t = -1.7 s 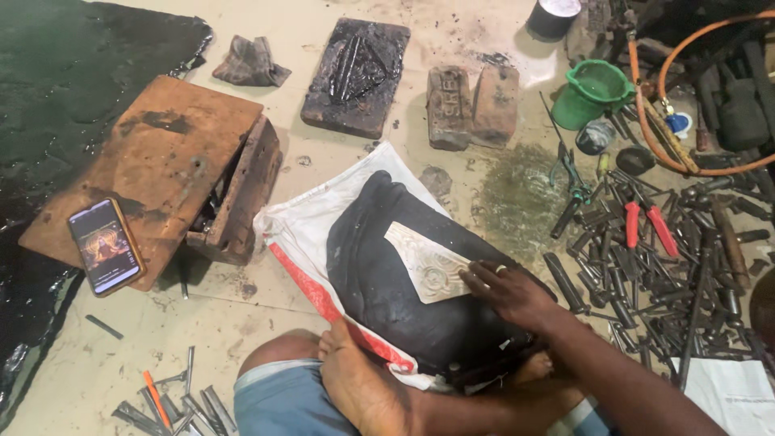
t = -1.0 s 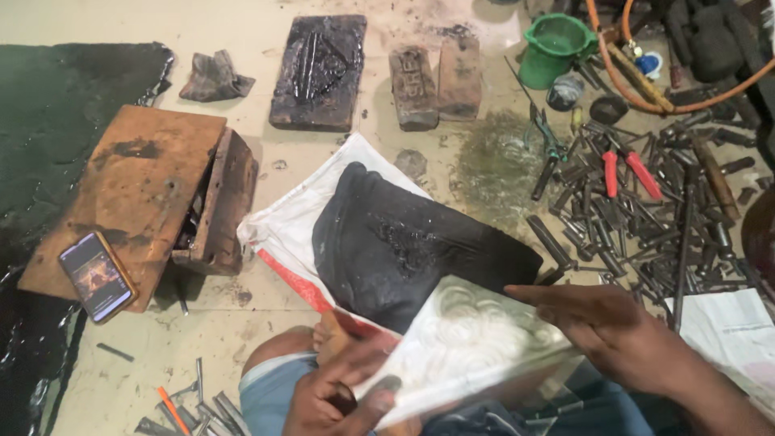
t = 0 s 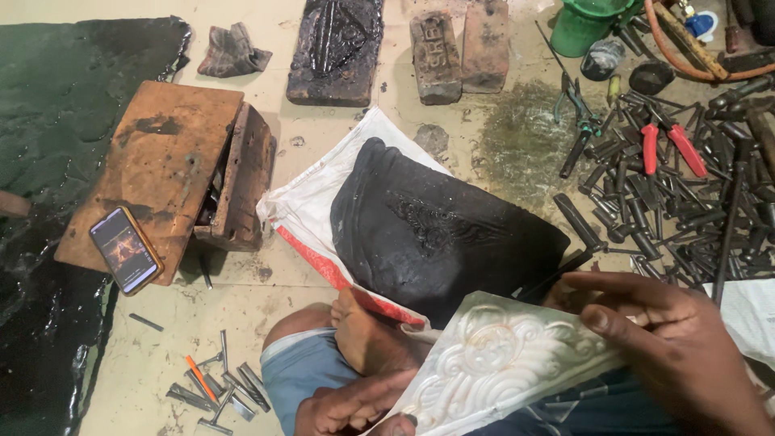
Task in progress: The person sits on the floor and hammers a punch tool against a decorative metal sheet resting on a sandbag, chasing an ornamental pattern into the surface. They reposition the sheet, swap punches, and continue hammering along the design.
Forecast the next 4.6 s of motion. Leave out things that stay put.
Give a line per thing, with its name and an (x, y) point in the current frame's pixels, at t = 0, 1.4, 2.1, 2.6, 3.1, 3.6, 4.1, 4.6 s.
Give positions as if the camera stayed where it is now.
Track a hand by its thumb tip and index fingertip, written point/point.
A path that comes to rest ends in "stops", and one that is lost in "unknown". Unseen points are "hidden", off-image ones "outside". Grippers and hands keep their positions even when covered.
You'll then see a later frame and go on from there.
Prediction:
embossed triangular metal sheet: (499, 357) (482, 344) (483, 318) (484, 304) (456, 317) (469, 279) (440, 238) (438, 231)
left hand: (405, 415)/(411, 375) (399, 393)/(408, 362) (412, 279)/(406, 263) (412, 282)/(401, 267) unknown
right hand: (584, 313)/(581, 289) (584, 290)/(565, 283) (517, 318)/(509, 288) (505, 310)/(502, 286) (495, 325)/(493, 306) (519, 295)/(505, 279) (476, 273)/(462, 250) (476, 258)/(472, 235)

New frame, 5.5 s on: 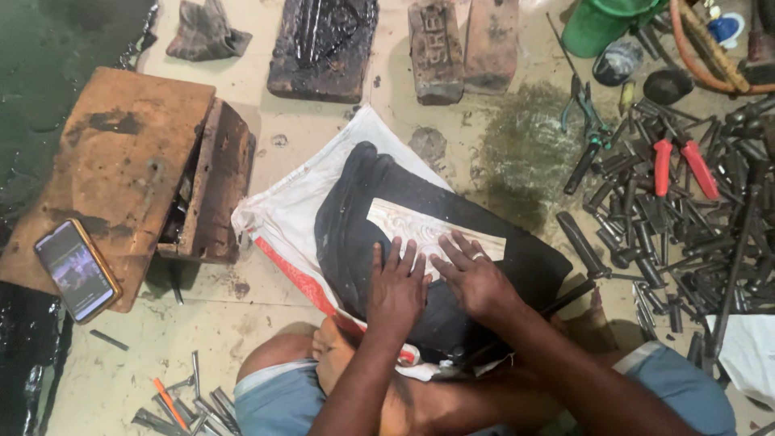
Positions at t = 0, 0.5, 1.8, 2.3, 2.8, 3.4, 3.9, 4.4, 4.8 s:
embossed triangular metal sheet: (430, 237) (431, 238) (429, 217) (429, 244) stops
dark-handled hammer: (557, 308) (557, 308) (557, 308) (557, 308) (557, 308) (557, 308) (557, 308) (512, 313) (503, 312)
left hand: (429, 277)/(420, 254) (429, 261)/(405, 223) (376, 235)/(353, 218) (431, 266)/(409, 226) (430, 263)/(417, 238) (416, 252)/(410, 225) (420, 266)/(426, 229) (404, 272)/(388, 230) (397, 267)/(365, 230)
right hand: (450, 283)/(434, 257) (469, 279)/(462, 252) (499, 242)/(474, 221) (480, 265)/(473, 236) (459, 266)/(446, 241) (461, 278)/(432, 253) (461, 292)/(427, 257) (513, 296)/(500, 274) (520, 308)/(503, 279)

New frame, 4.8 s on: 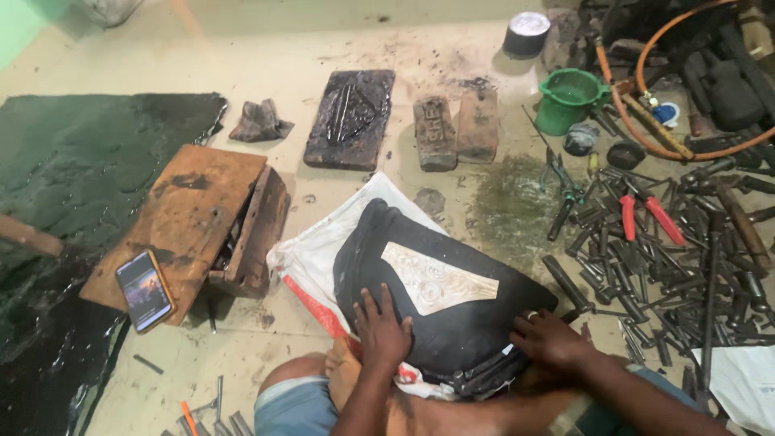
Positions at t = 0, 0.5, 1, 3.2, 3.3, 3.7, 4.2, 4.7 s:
black sandbag: (436, 297) (436, 297) (436, 297) (436, 297) (424, 274) (438, 298) (448, 283) (423, 280)
white sack with red stripe: (310, 260) (310, 260) (310, 260) (310, 260) (312, 261) (312, 266) (351, 216) (409, 184)
dark-handled hammer: (509, 357) (552, 334) (688, 329) hidden hidden (677, 341) stops
right hand: (531, 363)/(512, 335) (602, 336)/(584, 318) (679, 341)/(707, 346) (571, 267)/(567, 271) (570, 268)/(573, 269) (558, 277)/(553, 274) (575, 336)/(572, 340) (484, 379)/(482, 367)

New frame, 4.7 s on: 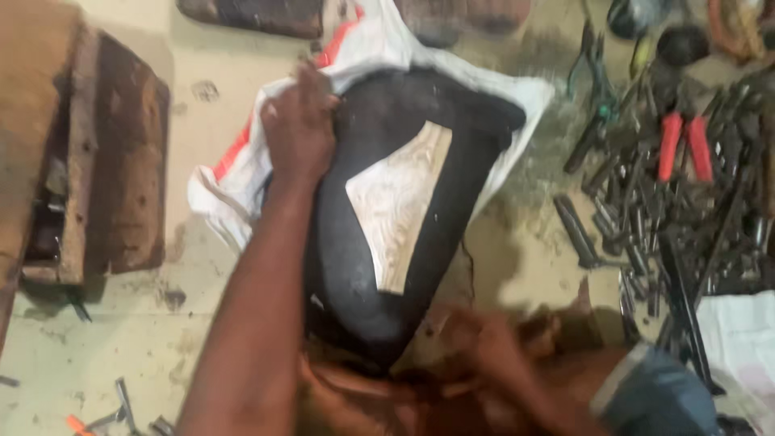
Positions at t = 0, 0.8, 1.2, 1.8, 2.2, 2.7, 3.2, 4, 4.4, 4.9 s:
white sack with red stripe: (369, 48) (377, 78) (455, 103) (466, 110) stops
dark-handled hammer: (687, 309) (687, 309) (687, 309) (687, 309) (687, 309) (687, 309) (687, 309) (687, 309) (656, 253) (669, 248)
left hand: (329, 118)/(315, 86) (312, 201)/(303, 160) (307, 176)/(286, 130) (360, 191)/(337, 153) (352, 184)/(312, 155) (347, 179)/(312, 149) (370, 220)/(342, 180) (399, 263)/(388, 207) (396, 285)/(397, 217) (403, 288)/(407, 220)
right hand: (450, 305)/(446, 288) (511, 183)/(533, 172) (495, 252)/(519, 222) (416, 186)/(432, 143) (419, 181)/(436, 143) (417, 173)/(433, 135) (548, 259)/(556, 228) (557, 299)/(560, 298) (625, 269)/(638, 252) (667, 259)/(665, 251)

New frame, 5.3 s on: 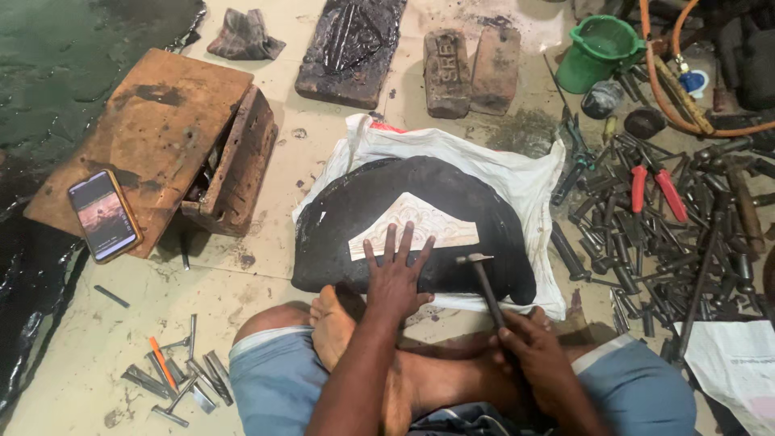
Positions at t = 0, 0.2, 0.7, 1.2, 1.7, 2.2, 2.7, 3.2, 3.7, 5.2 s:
dark-handled hammer: (494, 309) (499, 325) (497, 335) (496, 327) (490, 314) (484, 301) (477, 288) (488, 328) (483, 314) (440, 216)
small steel punch: (170, 415) (170, 415) (170, 415) (170, 415) (170, 415) (170, 415) (180, 399) (278, 268) (388, 201) (402, 210)
left hand: (432, 301)/(432, 236) (437, 299)/(428, 234) (425, 302)/(425, 237) (422, 284)/(433, 243) (396, 401)/(398, 376) (163, 429)/(129, 419) (184, 413)/(180, 412) (296, 270)/(291, 263) (398, 207)/(397, 201) (410, 214)/(413, 205)
right hand: (505, 334)/(500, 318) (522, 331)/(520, 312) (476, 306)/(473, 290) (431, 309)/(417, 292) (362, 291)/(351, 292) (356, 281)/(347, 294) (390, 287)/(380, 292) (485, 334)/(480, 328) (486, 349)/(487, 320) (459, 267)/(455, 236)

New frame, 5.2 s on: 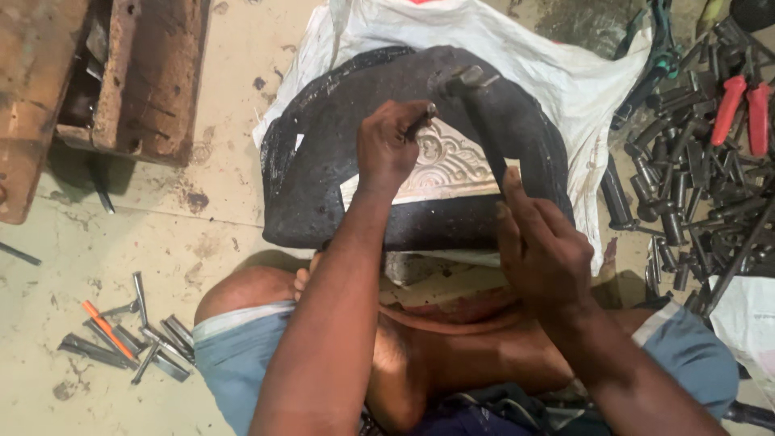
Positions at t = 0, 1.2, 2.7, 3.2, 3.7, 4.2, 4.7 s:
dark-handled hammer: (494, 145) (482, 150) (468, 148) (469, 147) (466, 153) (511, 144) (522, 139)
small steel punch: (420, 121) (417, 117) (408, 123) (409, 123) (409, 125) (411, 118) (408, 109)
left hand: (422, 119)/(429, 107) (419, 119)/(418, 110) (412, 124)/(411, 114) (407, 128)/(412, 110) (409, 129)/(411, 117) (414, 117)/(417, 106) (416, 110)/(421, 99)
right hand: (496, 208)/(498, 167) (496, 206)/(498, 167) (490, 208)/(486, 166) (491, 210)/(486, 167) (486, 217)/(481, 172) (515, 201)/(520, 163) (526, 202)/(535, 160)

